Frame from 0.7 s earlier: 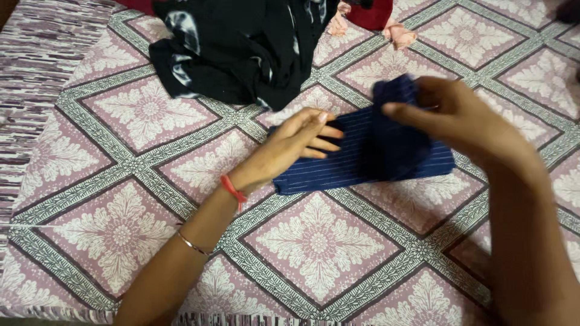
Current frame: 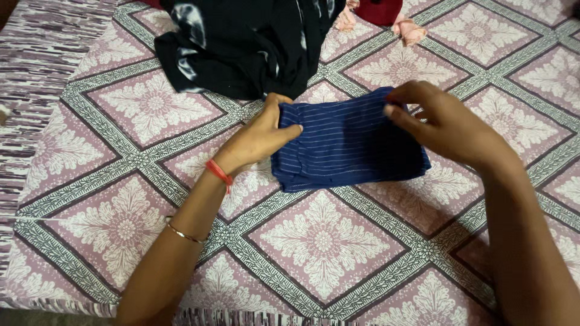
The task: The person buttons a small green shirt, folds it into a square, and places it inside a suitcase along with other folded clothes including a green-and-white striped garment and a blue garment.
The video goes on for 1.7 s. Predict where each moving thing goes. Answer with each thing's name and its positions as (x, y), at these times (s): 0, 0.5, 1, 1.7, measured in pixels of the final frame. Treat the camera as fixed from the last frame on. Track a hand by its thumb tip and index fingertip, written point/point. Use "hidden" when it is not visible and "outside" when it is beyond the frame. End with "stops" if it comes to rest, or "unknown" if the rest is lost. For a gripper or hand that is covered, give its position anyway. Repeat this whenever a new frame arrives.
navy blue pinstriped garment: (349, 142) (352, 143) (361, 127) (356, 131)
left hand: (302, 126)/(292, 108) (306, 146)/(272, 118) (318, 127)/(319, 116) (324, 129)/(324, 115)
right hand: (386, 111)/(387, 97) (389, 133)/(413, 108) (405, 112)/(415, 103) (404, 112)/(415, 95)

